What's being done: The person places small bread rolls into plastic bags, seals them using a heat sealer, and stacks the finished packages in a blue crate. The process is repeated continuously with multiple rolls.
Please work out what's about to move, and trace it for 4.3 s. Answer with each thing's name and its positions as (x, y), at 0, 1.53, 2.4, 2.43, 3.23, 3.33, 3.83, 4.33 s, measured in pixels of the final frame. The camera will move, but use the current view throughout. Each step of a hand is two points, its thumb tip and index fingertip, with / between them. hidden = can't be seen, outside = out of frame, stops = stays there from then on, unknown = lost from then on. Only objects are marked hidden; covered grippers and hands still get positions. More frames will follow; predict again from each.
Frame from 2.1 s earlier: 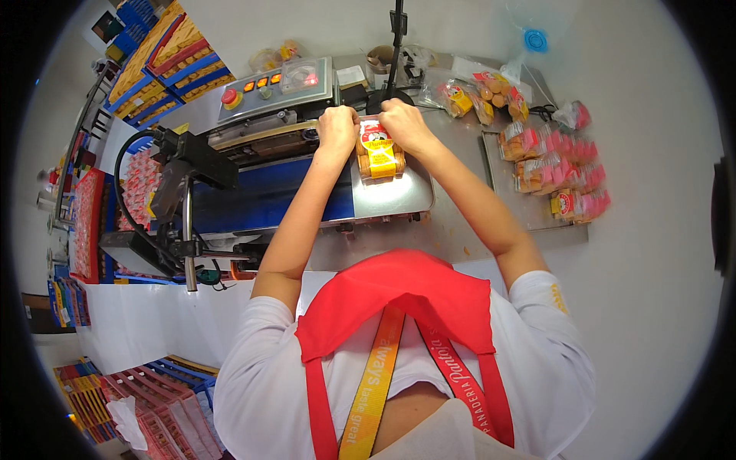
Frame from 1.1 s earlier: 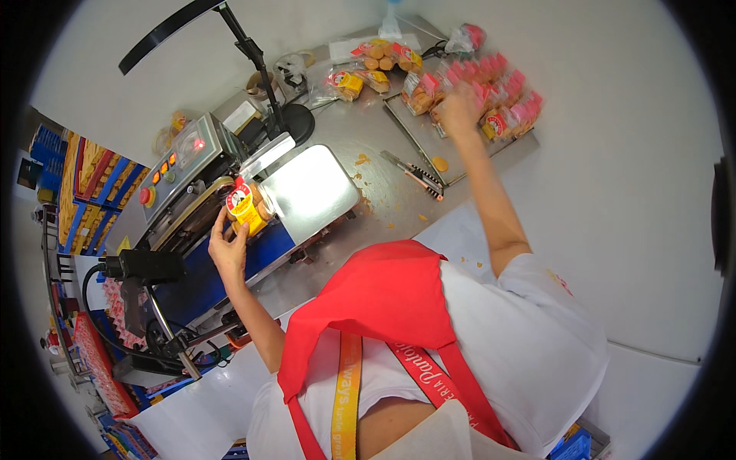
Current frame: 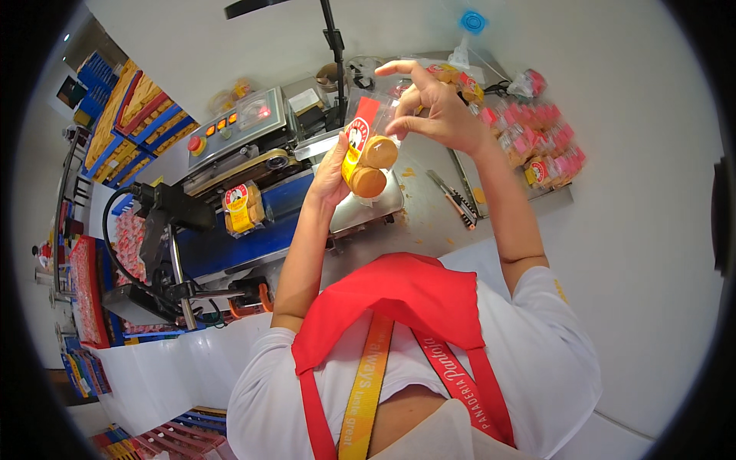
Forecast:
bag of bread rolls with red and yellow label: (368, 155) (337, 155) (334, 168) (333, 168) (333, 165) (333, 168) (306, 188) (289, 186)
left hand: (339, 131)/(366, 124) (326, 152)/(323, 149) (324, 155)/(323, 150) (324, 156)/(324, 151) (318, 146)/(314, 142) (318, 147)/(317, 143) (298, 197)/(281, 173) (272, 206)/(253, 183)
right hand: (395, 121)/(388, 70) (362, 143)/(362, 139) (360, 143)/(358, 142) (360, 143)/(358, 143) (340, 134)/(345, 133) (340, 143)/(345, 139) (286, 178)/(299, 168) (511, 147)/(518, 144)

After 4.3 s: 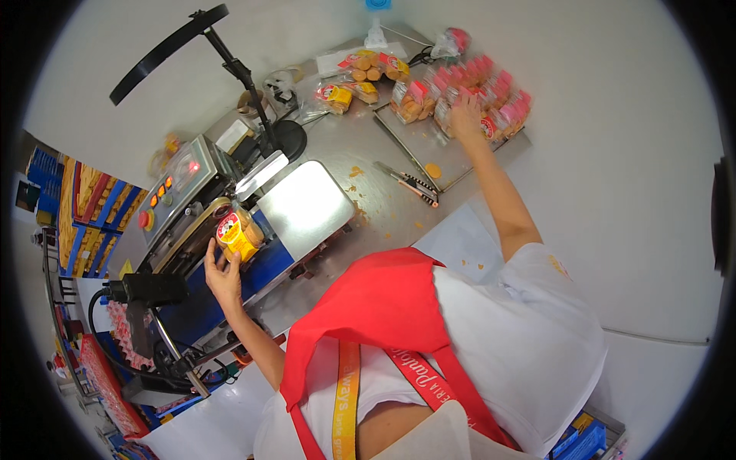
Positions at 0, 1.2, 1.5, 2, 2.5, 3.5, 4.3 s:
bag of bread rolls with red and yellow label: (239, 233) (184, 320) (184, 320) (184, 320) (184, 320) (184, 320) hidden
bag of bread rolls with red and yellow label: (455, 115) (294, 187) (281, 189) (341, 94) (424, 61) hidden hidden
bag of bread rolls with red and yellow label: (411, 101) (411, 101) (411, 101) (411, 101) (421, 103) (353, 76) (281, 175)
left hand: (234, 253)/(210, 237) (283, 155)/(320, 146) (282, 166)/(307, 156) (322, 114)/(322, 96) (443, 84)/(436, 67) (324, 72)/(345, 62) (273, 190)/(239, 181)
right hand: (450, 112)/(456, 107) (277, 122)/(279, 58) (301, 118)/(291, 96) (369, 88)/(352, 92) (455, 86)/(447, 85) (381, 76)/(383, 68) (291, 182)/(290, 152)

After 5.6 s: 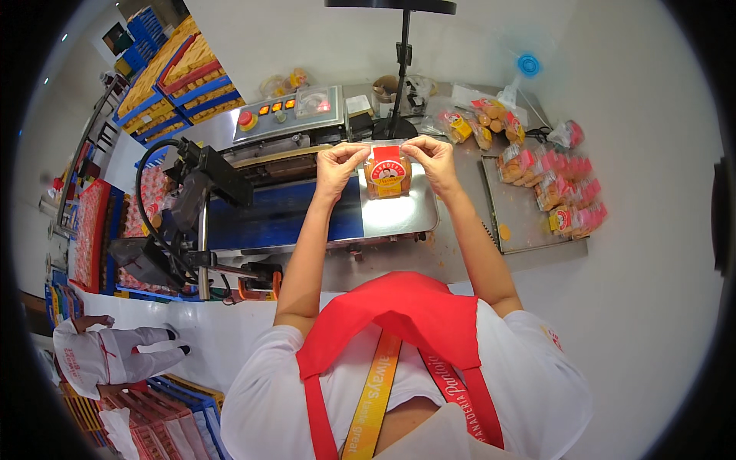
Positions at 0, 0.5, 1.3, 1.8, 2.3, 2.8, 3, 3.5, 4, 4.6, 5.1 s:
bag of bread rolls with red and yellow label: (388, 171) (385, 183) (378, 180) (347, 186) (337, 178) (270, 209) stops
bag of bread rolls with red and yellow label: (516, 164) (516, 164) (516, 164) (516, 164) (522, 164) (445, 143) (422, 161) (406, 148) (506, 125) (555, 140) hidden
bag of bread rolls with red and yellow label: (552, 192) (552, 192) (552, 192) (552, 192) (552, 192) (552, 192) (552, 192) (552, 192) (552, 192) (555, 179) (514, 130)
left hand: (367, 154)/(368, 149) (364, 156)/(355, 148) (359, 158)/(363, 150) (337, 207)/(325, 169) (330, 195)/(316, 161) (436, 142)/(431, 121) (397, 139)/(424, 146) (389, 132)/(393, 118) (498, 134)/(485, 89) (563, 161)/(544, 127) (491, 111)/(499, 125)
right hand: (405, 149)/(404, 148) (402, 151)/(414, 142) (370, 165)/(373, 157) (332, 169)/(341, 161) (519, 156)/(522, 154) (464, 119)/(463, 96) (441, 127)/(453, 67) (449, 123)/(451, 102) (518, 139)/(505, 131) (568, 174)/(565, 171) (531, 129)/(535, 128)

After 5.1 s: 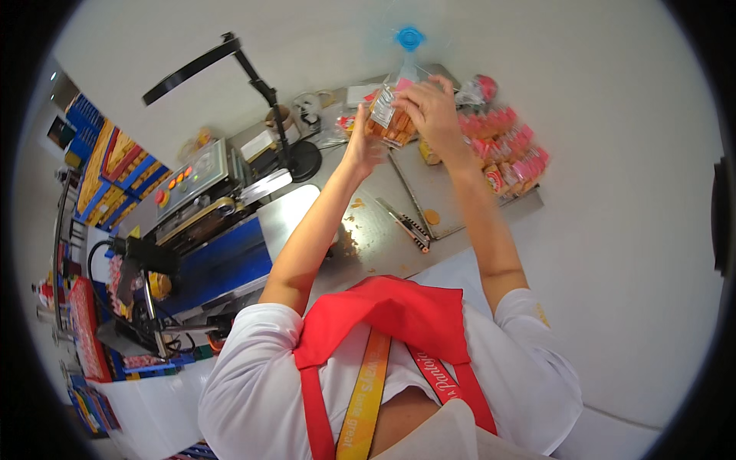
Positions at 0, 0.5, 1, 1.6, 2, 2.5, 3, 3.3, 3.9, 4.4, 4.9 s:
bag of bread rolls with red and yellow label: (393, 113) (266, 160) (275, 196) (281, 206) (281, 206) (273, 209) (275, 207) (283, 202) (279, 222) (282, 229) (281, 231)
left hand: (354, 106)/(380, 114) (236, 172)/(250, 156) (253, 204)/(247, 202) (252, 203)/(253, 202) (286, 222)/(249, 186) (280, 215)/(249, 181) (285, 213)/(253, 186) (286, 216)/(257, 189) (269, 218)/(252, 193) (261, 215)/(262, 222) (278, 243)/(243, 196)
right hand: (392, 108)/(397, 104) (273, 154)/(295, 106) (280, 187)/(282, 181) (282, 186)/(284, 187) (280, 192)/(280, 173) (271, 202)/(259, 192) (274, 204)/(262, 187) (294, 164)/(281, 148) (265, 207)/(256, 199) (264, 217)/(262, 204) (274, 219)/(274, 207)

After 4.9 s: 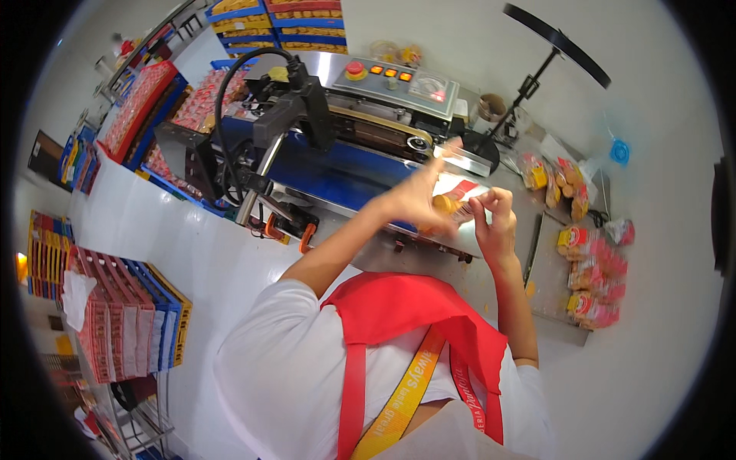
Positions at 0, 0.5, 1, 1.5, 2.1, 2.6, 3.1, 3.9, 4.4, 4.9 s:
bag of bread rolls with red and yellow label: (451, 207) (448, 201) (453, 196) (455, 196) (447, 202) (447, 201) (456, 187) (451, 187) (426, 165) (403, 171)
left hand: (458, 223)/(461, 156) (460, 204)/(456, 154) (457, 210)/(456, 150) (451, 190)/(446, 161) (446, 179)/(449, 177) (446, 177)/(448, 172) (452, 156)/(447, 149) (448, 177)/(447, 159) (409, 232)/(404, 204) (251, 316)/(266, 312)
right hand: (471, 200)/(485, 195) (451, 192)/(464, 175) (511, 198)/(521, 194) (483, 206)/(486, 203) (480, 206)/(475, 203) (476, 197)/(477, 190) (479, 165)/(488, 167) (449, 162)/(452, 149) (447, 146)/(448, 142) (204, 276)/(193, 274)

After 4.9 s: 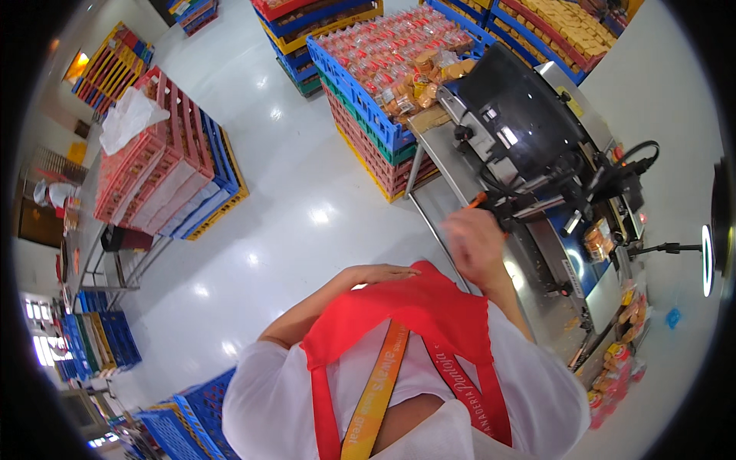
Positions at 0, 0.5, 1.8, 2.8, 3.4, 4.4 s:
bag of bread rolls with red and yellow label: hidden hidden (383, 36) (380, 32) (396, 21) (396, 21)
bag of bread rolls with red and yellow label: hidden hidden (453, 83) (374, 64) stops
bag of bread rolls with red and yellow label: hidden hidden hidden (436, 68) (415, 21) (427, 22)
left hand: (413, 283)/(419, 282) (331, 156)/(332, 153) (391, 48)/(393, 51) (387, 38)/(387, 43) (415, 29)/(419, 21) (445, 55)/(459, 53)
right hand: (452, 234)/(449, 225) (372, 91)/(379, 79) (432, 85)/(453, 76) (430, 80)/(450, 66) (427, 36)/(443, 34) (444, 82)/(466, 76)

